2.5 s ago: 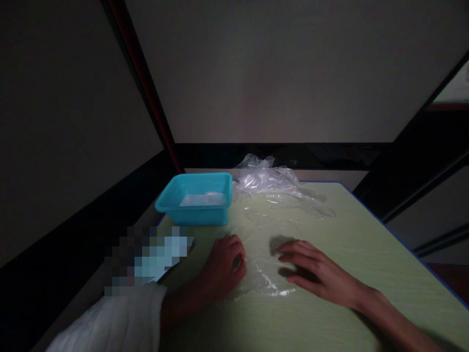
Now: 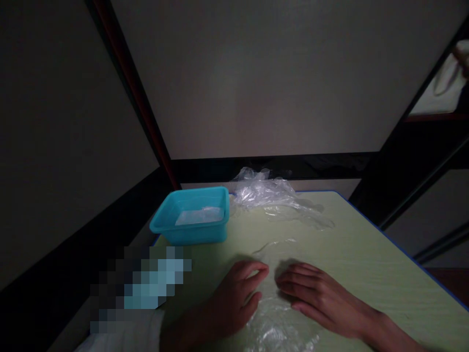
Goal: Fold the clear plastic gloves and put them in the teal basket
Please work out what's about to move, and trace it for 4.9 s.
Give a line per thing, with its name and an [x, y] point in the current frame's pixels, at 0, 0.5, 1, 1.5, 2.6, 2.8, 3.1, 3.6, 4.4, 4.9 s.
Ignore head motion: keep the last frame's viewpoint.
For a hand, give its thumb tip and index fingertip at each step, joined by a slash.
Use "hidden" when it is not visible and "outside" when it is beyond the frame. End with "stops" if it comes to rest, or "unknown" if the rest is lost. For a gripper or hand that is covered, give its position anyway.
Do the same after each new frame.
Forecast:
clear plastic glove: [274, 305] [285, 312] [277, 308] [279, 297] [274, 297] [275, 299] [276, 299] [287, 300] [292, 305] [279, 300]
left hand: [256, 295]/[273, 275] [262, 312]/[281, 291] [252, 290]/[261, 257] [244, 278]/[258, 254] outside outside outside [265, 337]/[267, 332] [250, 288]/[260, 258] [251, 294]/[264, 261]
right hand: [288, 307]/[277, 295] [281, 268]/[270, 258] [276, 275]/[264, 253] [294, 266]/[282, 250] [293, 285]/[274, 264] [283, 305]/[260, 267] [281, 305]/[260, 264] [295, 274]/[281, 261] [291, 284]/[277, 252] [292, 299]/[274, 251]

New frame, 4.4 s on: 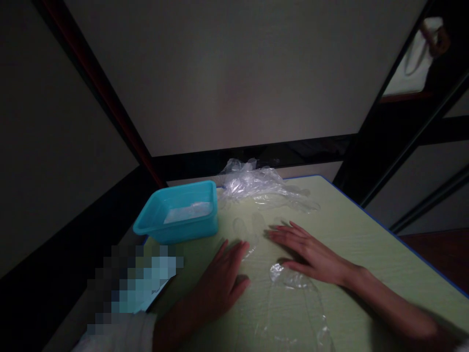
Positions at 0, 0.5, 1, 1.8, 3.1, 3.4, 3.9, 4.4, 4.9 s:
clear plastic glove: [281, 286] [269, 283] stops
left hand: [243, 276]/[251, 246] [245, 282]/[255, 249] [244, 286]/[251, 246] [243, 293]/[245, 247] [239, 296]/[240, 245] [239, 296]/[240, 247] [240, 295]/[243, 253] [239, 295]/[247, 263] [237, 296]/[239, 278]
right hand: [281, 266]/[267, 238] [282, 280]/[264, 238] [288, 315]/[259, 255] [291, 326]/[260, 265] [275, 285]/[255, 243] unknown

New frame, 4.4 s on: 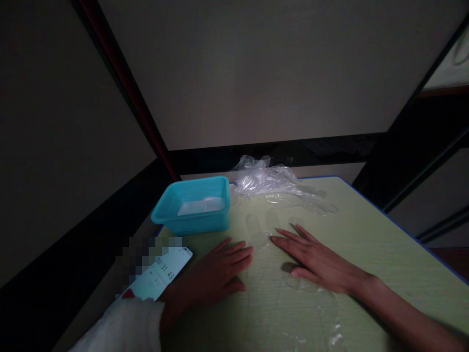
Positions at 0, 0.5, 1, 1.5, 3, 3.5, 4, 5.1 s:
clear plastic glove: [283, 284] [283, 284] [283, 284] [283, 284] [283, 284] [280, 280] [278, 278] [276, 269]
left hand: [250, 291]/[259, 261] [248, 292]/[249, 274] [247, 294]/[241, 288] [245, 276]/[252, 254] [249, 271]/[255, 273] [249, 272]/[256, 274] [256, 325]/[261, 284] [252, 299]/[262, 295]

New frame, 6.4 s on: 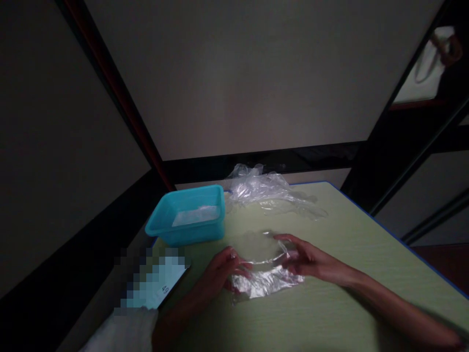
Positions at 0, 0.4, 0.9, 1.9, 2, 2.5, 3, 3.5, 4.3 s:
clear plastic glove: [267, 272] [263, 269] [262, 270] [259, 259] stops
left hand: [246, 255]/[240, 265] [244, 256]/[232, 247] [239, 267]/[238, 245] [231, 267]/[237, 235] [231, 266]/[235, 235] [254, 289]/[261, 256] [260, 312]/[268, 270] [260, 319]/[273, 277] [256, 302]/[259, 258]
right hand: [288, 269]/[272, 240] [286, 268]/[280, 227] [285, 268]/[276, 232] [289, 258]/[274, 238] [290, 258]/[275, 238] [275, 283]/[260, 252] [278, 300]/[263, 254] [282, 304]/[268, 251] [289, 299]/[272, 247]

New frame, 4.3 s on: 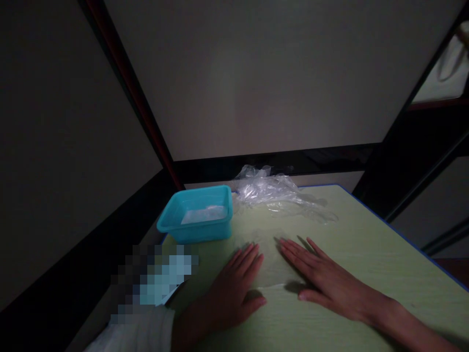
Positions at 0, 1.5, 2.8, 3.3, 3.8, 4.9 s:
clear plastic glove: [270, 259] [270, 259] [270, 259] [271, 272] [273, 272] [272, 266]
left hand: [262, 303]/[265, 259] [253, 278]/[255, 250] [242, 302]/[237, 306] [245, 319]/[250, 297] [249, 314]/[249, 296] [243, 284]/[245, 292]
right hand: [296, 302]/[279, 249] [288, 276]/[271, 251] [312, 301]/[314, 309] [310, 300]/[303, 301] [304, 298]/[301, 300] [301, 265]/[304, 275]

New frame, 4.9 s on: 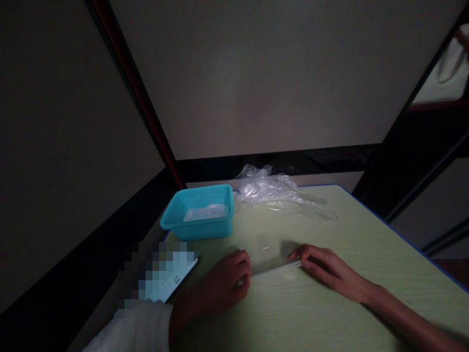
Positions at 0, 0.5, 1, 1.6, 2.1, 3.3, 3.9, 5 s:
clear plastic glove: [273, 261] [283, 272] [289, 298] [281, 288] stops
left hand: [244, 281]/[246, 287] [258, 298]/[254, 302] [254, 290]/[258, 286] [249, 260]/[243, 267] [239, 258]/[245, 257] [245, 267]/[249, 269] [245, 273]/[248, 279] [246, 275]/[255, 269]
right hand: [301, 262]/[303, 272] [307, 260]/[311, 271] [299, 253]/[307, 263] [290, 252]/[295, 253] [305, 254]/[290, 245] [303, 252]/[287, 246] [299, 256]/[280, 240] [305, 277]/[289, 277]

